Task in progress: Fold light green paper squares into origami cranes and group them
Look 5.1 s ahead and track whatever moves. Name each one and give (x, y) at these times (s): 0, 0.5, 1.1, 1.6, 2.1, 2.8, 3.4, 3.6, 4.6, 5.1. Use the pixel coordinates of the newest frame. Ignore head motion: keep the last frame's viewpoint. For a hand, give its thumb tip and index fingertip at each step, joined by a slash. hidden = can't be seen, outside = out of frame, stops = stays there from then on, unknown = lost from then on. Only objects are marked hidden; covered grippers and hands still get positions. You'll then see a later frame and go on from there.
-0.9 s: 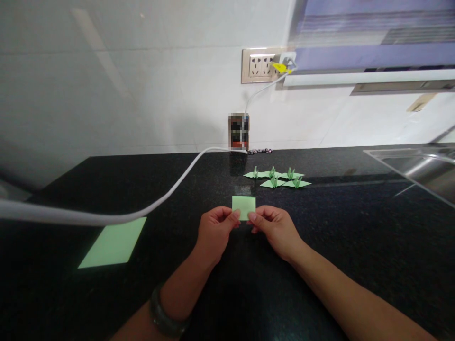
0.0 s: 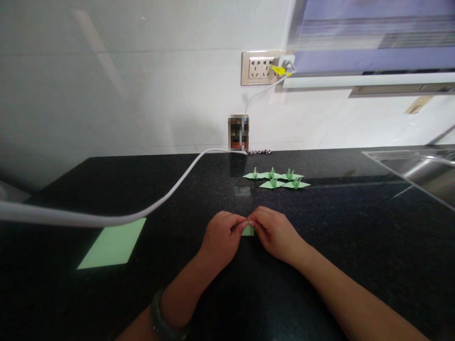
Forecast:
folded light green origami paper: (247, 229) (247, 223) (248, 231) (246, 223) (246, 234) (246, 223) (247, 232) (248, 233) (247, 221) (252, 215)
left hand: (246, 222)/(249, 224) (237, 217)/(240, 221) (243, 221)/(247, 225) (241, 215)/(243, 220) (241, 217)/(242, 224) (237, 213)/(238, 217) (242, 214)/(243, 226) (243, 215)/(244, 227) (249, 219)/(253, 215) (251, 226)/(250, 220)
right hand: (254, 223)/(250, 228) (258, 218)/(254, 224) (253, 222)/(251, 227) (251, 216)/(250, 224) (248, 222)/(247, 230) (243, 225)/(247, 229) (253, 219)/(249, 224) (253, 219)/(248, 220) (253, 215)/(255, 217) (260, 206)/(265, 207)

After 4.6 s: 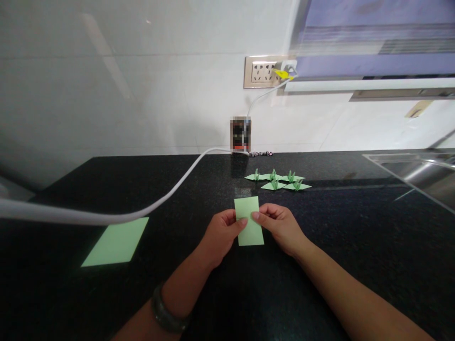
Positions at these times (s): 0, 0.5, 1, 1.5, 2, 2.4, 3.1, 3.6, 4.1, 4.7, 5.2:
folded light green origami paper: (249, 222) (253, 215) (245, 209) (242, 205) (236, 208) (239, 209) (242, 209) stops
left hand: (251, 219)/(254, 215) (253, 226)/(251, 220) (238, 209)/(236, 211) (241, 211)/(243, 214) (239, 210)/(240, 213) (243, 213)/(245, 218) (249, 217)/(252, 222) (250, 219)/(252, 224) (253, 221)/(254, 227) (247, 215)/(253, 226) (247, 214)/(253, 227)
right hand: (255, 215)/(257, 218) (262, 206)/(267, 208) (259, 209)/(261, 214) (248, 219)/(248, 218) (256, 227)/(246, 213) (255, 227)/(246, 226) (256, 214)/(253, 216) (256, 213)/(253, 216) (257, 213)/(256, 217) (259, 209)/(258, 211) (260, 208)/(259, 212)

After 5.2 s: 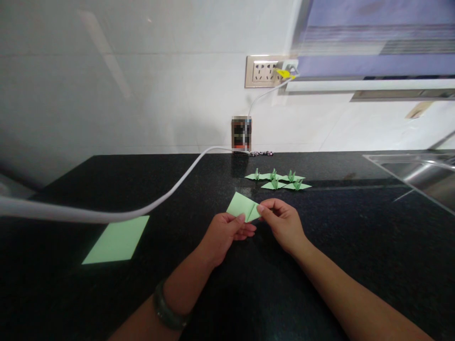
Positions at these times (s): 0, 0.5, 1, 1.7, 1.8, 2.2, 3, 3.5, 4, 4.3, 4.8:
left hand: (248, 213)/(253, 226) (253, 219)/(253, 224) (254, 220)/(254, 223) (252, 220)/(253, 227) (251, 217)/(253, 228) (254, 221)/(254, 227) (254, 224)/(254, 236) (253, 220)/(254, 230) (251, 219)/(252, 225) (251, 219)/(251, 223) (252, 219)/(251, 220)
right hand: (260, 207)/(260, 211) (259, 209)/(259, 212) (259, 209)/(260, 211) (257, 209)/(255, 214) (258, 209)/(255, 214) (260, 208)/(258, 213) (259, 209)/(258, 212) (250, 218)/(250, 220) (258, 209)/(261, 216) (277, 194)/(275, 196) (259, 212)/(257, 217)

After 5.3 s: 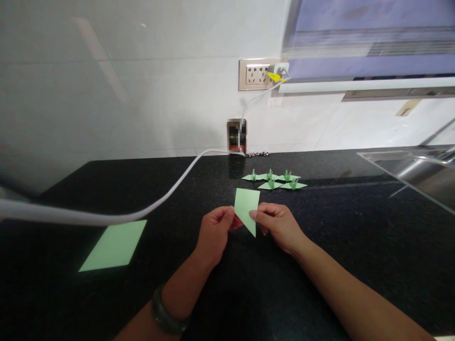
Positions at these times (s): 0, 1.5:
left hand: (235, 210)/(241, 216) (236, 210)/(227, 197)
right hand: (253, 213)/(252, 218) (253, 225)/(241, 224)

